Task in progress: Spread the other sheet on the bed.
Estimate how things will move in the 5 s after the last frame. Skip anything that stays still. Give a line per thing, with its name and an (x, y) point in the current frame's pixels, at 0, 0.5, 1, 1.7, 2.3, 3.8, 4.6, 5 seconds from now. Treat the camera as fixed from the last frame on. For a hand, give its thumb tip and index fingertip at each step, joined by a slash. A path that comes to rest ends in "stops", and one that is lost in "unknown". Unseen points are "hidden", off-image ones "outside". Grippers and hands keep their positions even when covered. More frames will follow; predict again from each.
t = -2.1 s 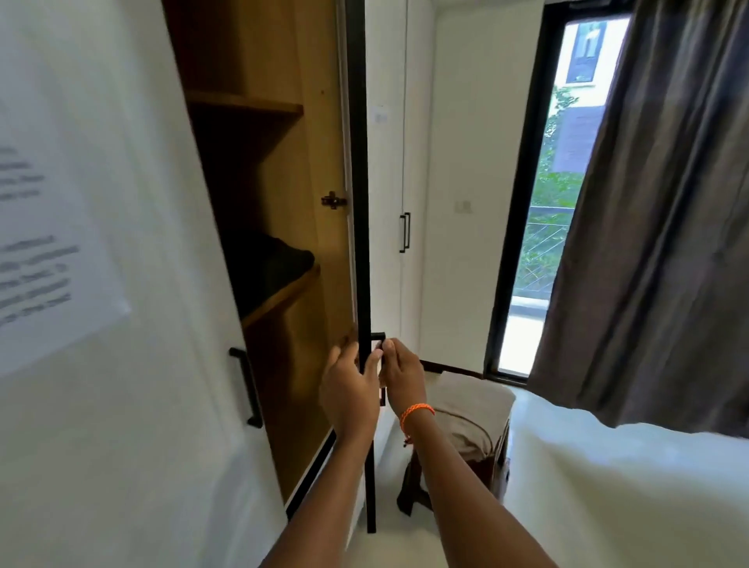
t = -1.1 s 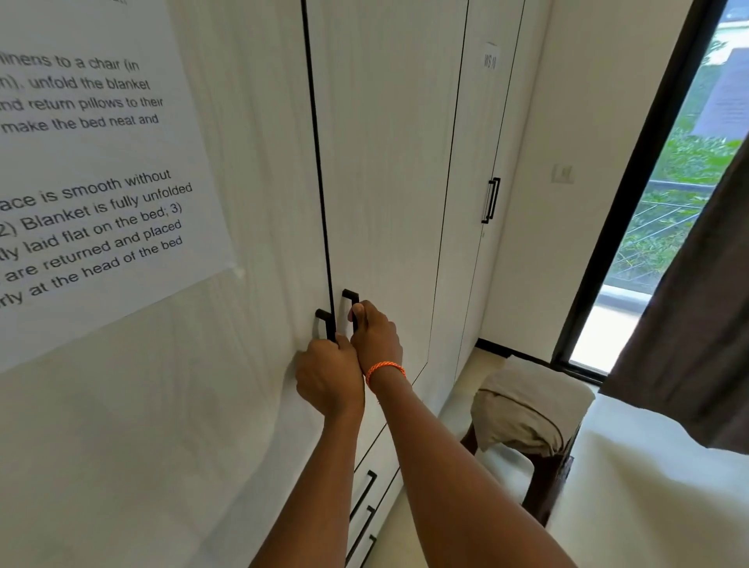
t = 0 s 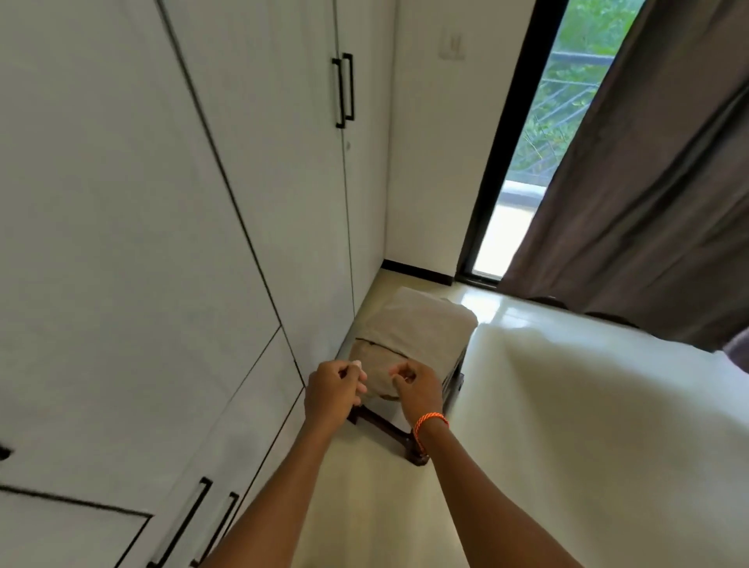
taupe bed sheet: (415, 337) (415, 337) (414, 336) (440, 346) outside hidden hidden hidden
left hand: (357, 363)/(365, 381) (395, 321)/(399, 326) (399, 316)/(379, 320) (423, 339)/(424, 343) outside unknown
right hand: (396, 382)/(388, 377) (435, 342)/(432, 345) (427, 339)/(453, 352) (453, 359)/(469, 376) outside unknown

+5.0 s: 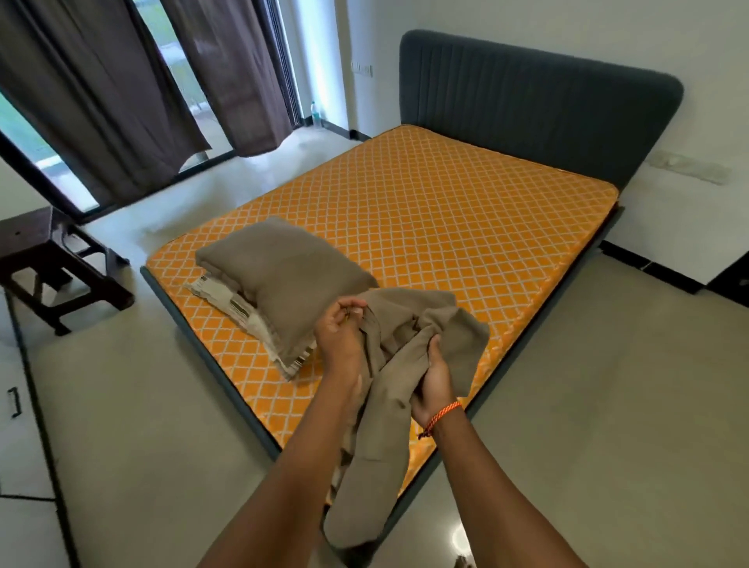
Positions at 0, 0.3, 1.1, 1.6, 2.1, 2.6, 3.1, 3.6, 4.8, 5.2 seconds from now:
taupe bed sheet: (392, 386) (468, 314) (541, 144) (541, 152) (526, 157) (504, 147) (515, 166) (540, 154) (542, 159) (536, 168)
left hand: (358, 314)/(366, 307) (440, 246)/(452, 240) (517, 103)/(525, 97) (526, 106)/(536, 101) (506, 113)/(513, 108) (479, 112)/(488, 105) (462, 121)/(467, 117) (507, 120)/(501, 119) (509, 92)/(516, 99) (491, 84)/(495, 88)
right hand: (435, 336)/(397, 337) (510, 276)/(470, 286) (530, 201)/(528, 212) (535, 162)/(535, 158) (513, 149)/(509, 152) (498, 154)/(492, 156) (498, 118)/(487, 124) (515, 74)/(510, 74) (530, 132)/(535, 145) (555, 155)/(558, 169)

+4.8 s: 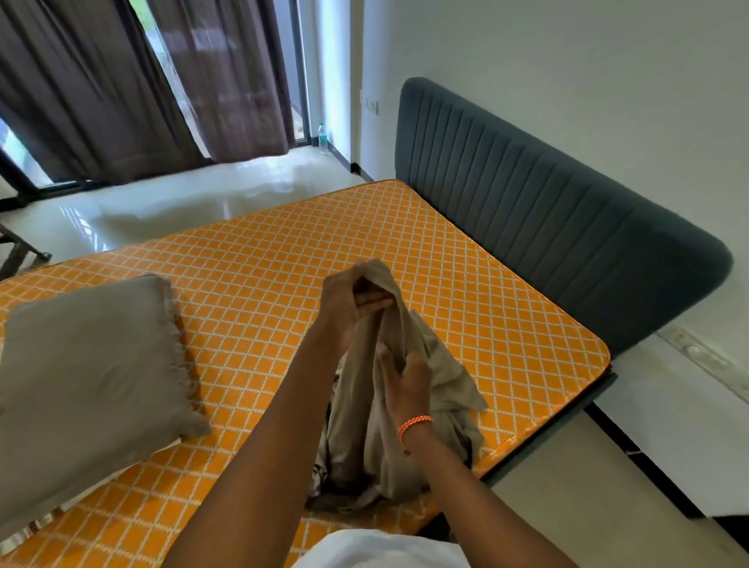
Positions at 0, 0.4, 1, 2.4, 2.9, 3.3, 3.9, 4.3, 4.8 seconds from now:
taupe bed sheet: (380, 404) (385, 401) (398, 418) (389, 420) (376, 420) (377, 401) (370, 399) (364, 424) (332, 444)
left hand: (362, 264)/(380, 275) (341, 241)/(356, 244) (379, 300)/(373, 291) (371, 303)/(375, 303) (378, 317)/(384, 306) (290, 302)/(287, 308) (260, 321)/(264, 307) (343, 336)/(350, 328) (308, 324)/(308, 302)
right hand: (383, 341)/(390, 363) (441, 373)/(446, 391) (443, 330)/(427, 337) (374, 354)/(388, 354) (388, 349)/(384, 353) (448, 349)/(443, 357) (417, 335)/(418, 340) (353, 325)/(353, 328) (385, 345)/(385, 348)

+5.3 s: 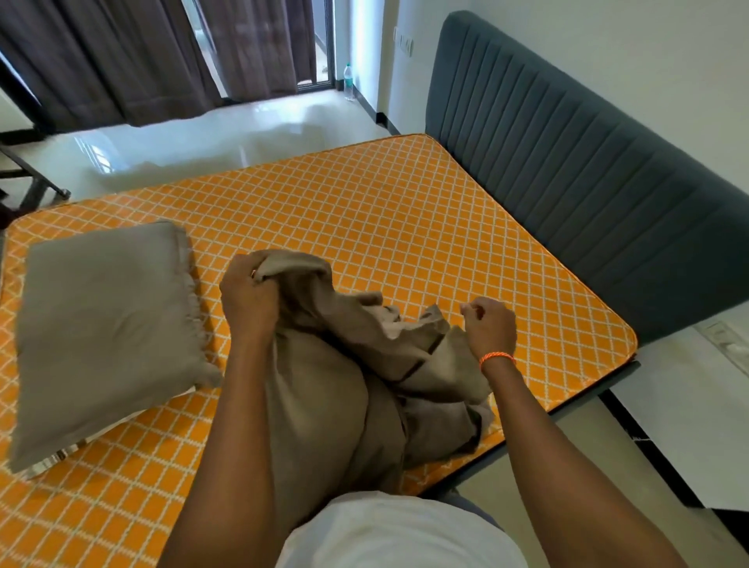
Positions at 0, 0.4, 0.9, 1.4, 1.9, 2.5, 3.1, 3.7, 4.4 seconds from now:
taupe bed sheet: (357, 386) (360, 390) (367, 387) (405, 384) (432, 349) (535, 269) (596, 232) (713, 88) (592, 261)
left hand: (264, 277)/(279, 252) (325, 266)/(335, 273) (283, 290)/(278, 265) (360, 297)/(373, 295) (371, 218)/(380, 209) (495, 187)/(493, 172) (437, 180)/(426, 178) outside (611, 157)/(613, 144)
right hand: (465, 304)/(468, 324) (357, 359)/(361, 332) (438, 326)/(431, 329) (443, 263)/(439, 275) (514, 233)/(506, 235) (601, 137)/(611, 157) outside outside (683, 261)/(687, 255)

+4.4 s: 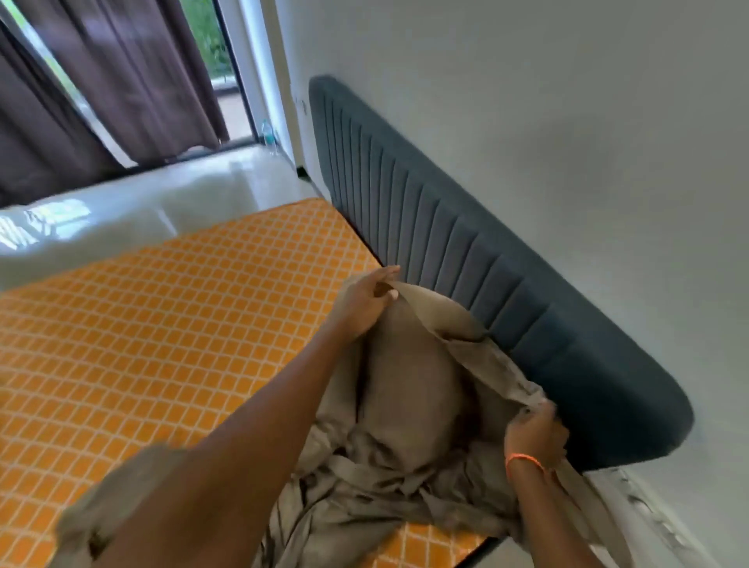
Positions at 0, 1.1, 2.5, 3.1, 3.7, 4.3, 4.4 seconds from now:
taupe bed sheet: (392, 439) (328, 439) (315, 324) (322, 387) (268, 412) (251, 424) (249, 429)
left hand: (395, 295)/(403, 273) (288, 395)/(291, 394) (266, 261)/(261, 241) (275, 457)/(254, 448) (166, 416)/(164, 417) (183, 475)/(175, 461) (195, 490)/(192, 482)
right hand: (527, 424)/(535, 411) (318, 387)/(307, 375) (326, 248)/(326, 236) (287, 407)/(278, 401) (254, 426)/(269, 415) (211, 469)/(224, 469) (220, 458)/(238, 461)

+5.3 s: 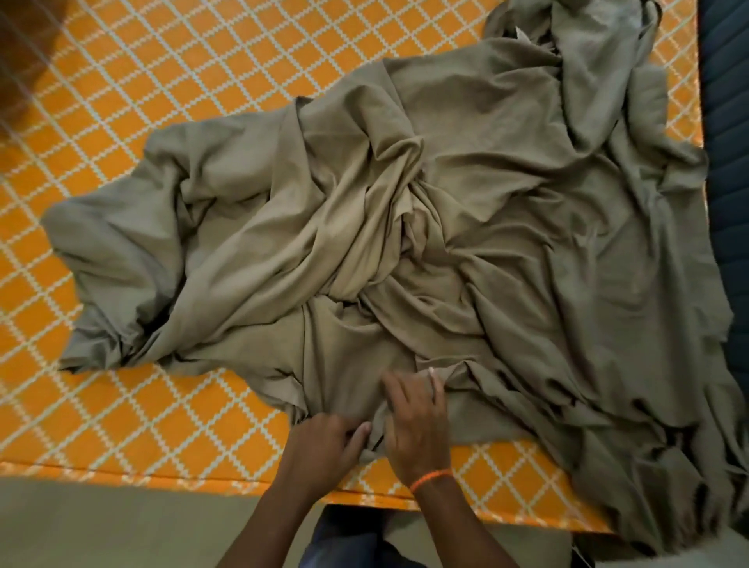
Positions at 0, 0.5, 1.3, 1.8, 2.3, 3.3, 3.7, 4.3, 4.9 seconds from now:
taupe bed sheet: (410, 263) (428, 316) (354, 325) (341, 270) (295, 221) (356, 194) (237, 18) (363, 161) (351, 154)
left hand: (369, 425)/(354, 439) (337, 518)/(304, 533) (123, 370)/(90, 355) (92, 265)/(90, 267) (91, 153)/(146, 173) (134, 31)/(167, 78) outside (237, 170)/(240, 137) (205, 91)/(233, 105)
right hand: (391, 413)/(382, 377) outside/(422, 550) (184, 386)/(201, 350) (257, 298)/(297, 301) (164, 202)/(154, 208) (268, 105)/(272, 131) outside (294, 158)/(285, 154) (307, 175)/(344, 154)

